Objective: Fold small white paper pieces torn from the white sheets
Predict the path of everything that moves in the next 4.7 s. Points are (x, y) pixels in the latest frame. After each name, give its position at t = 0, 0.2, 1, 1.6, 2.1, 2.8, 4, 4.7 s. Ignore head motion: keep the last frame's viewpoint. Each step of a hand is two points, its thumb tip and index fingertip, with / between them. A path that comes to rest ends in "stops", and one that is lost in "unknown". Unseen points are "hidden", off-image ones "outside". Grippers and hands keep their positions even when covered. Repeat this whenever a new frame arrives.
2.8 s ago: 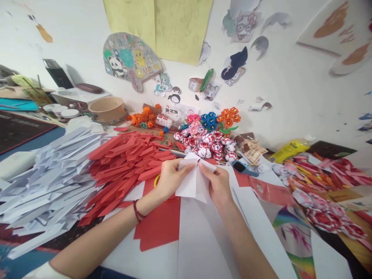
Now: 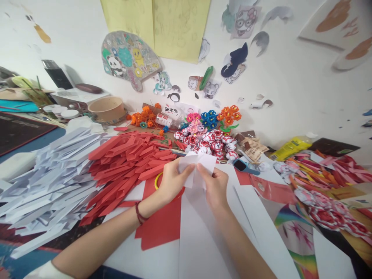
left hand: (194, 165)/(194, 164) (194, 165)/(193, 166) (194, 166)/(193, 165) (193, 163)/(193, 162) (197, 166)/(195, 162) (193, 161)/(194, 164) (189, 160)/(190, 157) (189, 159)/(191, 161)
right hand: (200, 166)/(198, 169) (200, 166)/(198, 168) (200, 166)/(198, 169) (201, 165)/(199, 165) (201, 164)/(198, 163) (205, 161)/(201, 161) (200, 164)/(198, 160) (195, 167)/(193, 164)

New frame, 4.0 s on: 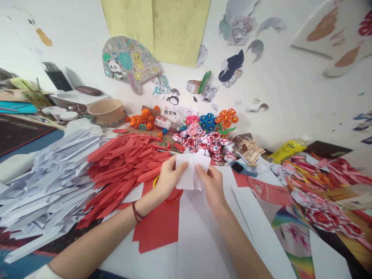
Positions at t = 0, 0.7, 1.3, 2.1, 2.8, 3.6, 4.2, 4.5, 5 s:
small white paper piece: (192, 170) (191, 174) (193, 186) (194, 186) (194, 187) (198, 192) (198, 194) stops
left hand: (188, 162)/(189, 159) (188, 161)/(189, 163) (190, 167)/(192, 168) (189, 168)/(191, 169) (189, 167)/(192, 169) (191, 170)/(193, 173) stops
right hand: (198, 166)/(196, 162) (193, 169)/(192, 166) (196, 168)/(194, 166) (196, 168)/(194, 168) (197, 168)/(194, 168) (196, 169)/(194, 171) (196, 170)/(194, 172) stops

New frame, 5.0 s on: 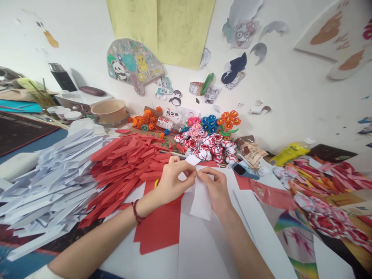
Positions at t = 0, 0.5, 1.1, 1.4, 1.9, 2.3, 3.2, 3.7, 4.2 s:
small white paper piece: (201, 198) (201, 196) (197, 185) (203, 181) (201, 180) (203, 180) (187, 195) (200, 189) (195, 169)
left hand: (194, 173)/(196, 177) (195, 172)/(196, 175) (191, 164)/(189, 171) (186, 165)/(186, 169) (184, 170)/(184, 164) (189, 164)/(192, 163) (187, 169)/(194, 166) (202, 180)/(197, 165) (185, 155)/(185, 143)
right hand: (198, 172)/(197, 176) (200, 170)/(198, 172) (204, 167)/(200, 167) (215, 164)/(211, 167) (211, 166)/(207, 168) (216, 164)/(212, 166) (191, 172)/(192, 174) (202, 168)/(206, 168) (245, 165)/(242, 165)

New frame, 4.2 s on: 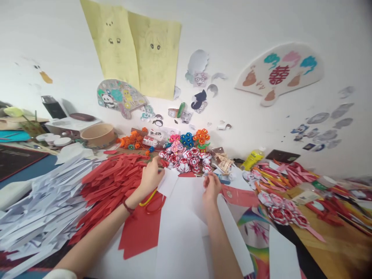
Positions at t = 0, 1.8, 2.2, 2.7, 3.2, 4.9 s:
small white paper piece: (168, 182) (164, 199) stops
larger white paper rectangle: (201, 211) (200, 219) (203, 207) (180, 186) (173, 189) (176, 185)
left hand: (163, 171)/(163, 161) (187, 211)/(193, 207) (178, 199)/(185, 198) (168, 185)/(165, 193) (163, 184)/(164, 184) unknown

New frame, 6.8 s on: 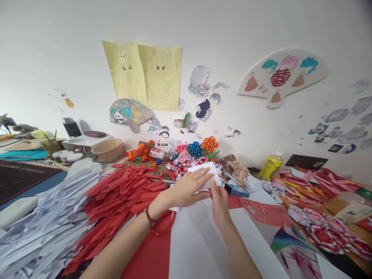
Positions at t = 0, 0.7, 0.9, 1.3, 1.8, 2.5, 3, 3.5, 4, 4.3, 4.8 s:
larger white paper rectangle: (205, 176) (194, 182) stops
left hand: (211, 196)/(216, 175) (194, 170)/(192, 172) (193, 167)/(192, 170) (194, 168)/(192, 170) (193, 168)/(191, 169) (194, 167)/(190, 170) (196, 171)/(194, 170) (195, 175)/(192, 177) (193, 172)/(190, 172) (191, 171)/(184, 171) (189, 171)/(183, 173)
right hand: (212, 179)/(205, 178) (204, 182)/(202, 192) (204, 182)/(207, 196) (205, 182)/(207, 196) (206, 181)/(206, 197) (206, 180)/(205, 196) (207, 181)/(206, 198) stops

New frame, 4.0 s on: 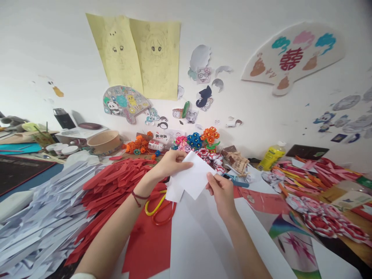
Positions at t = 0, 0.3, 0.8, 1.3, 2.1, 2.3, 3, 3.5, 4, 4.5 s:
left hand: (194, 164)/(191, 164) (191, 163)/(185, 163) (190, 162)/(183, 165) (191, 161)/(182, 163) (189, 155)/(186, 158) (188, 155)/(185, 158) stops

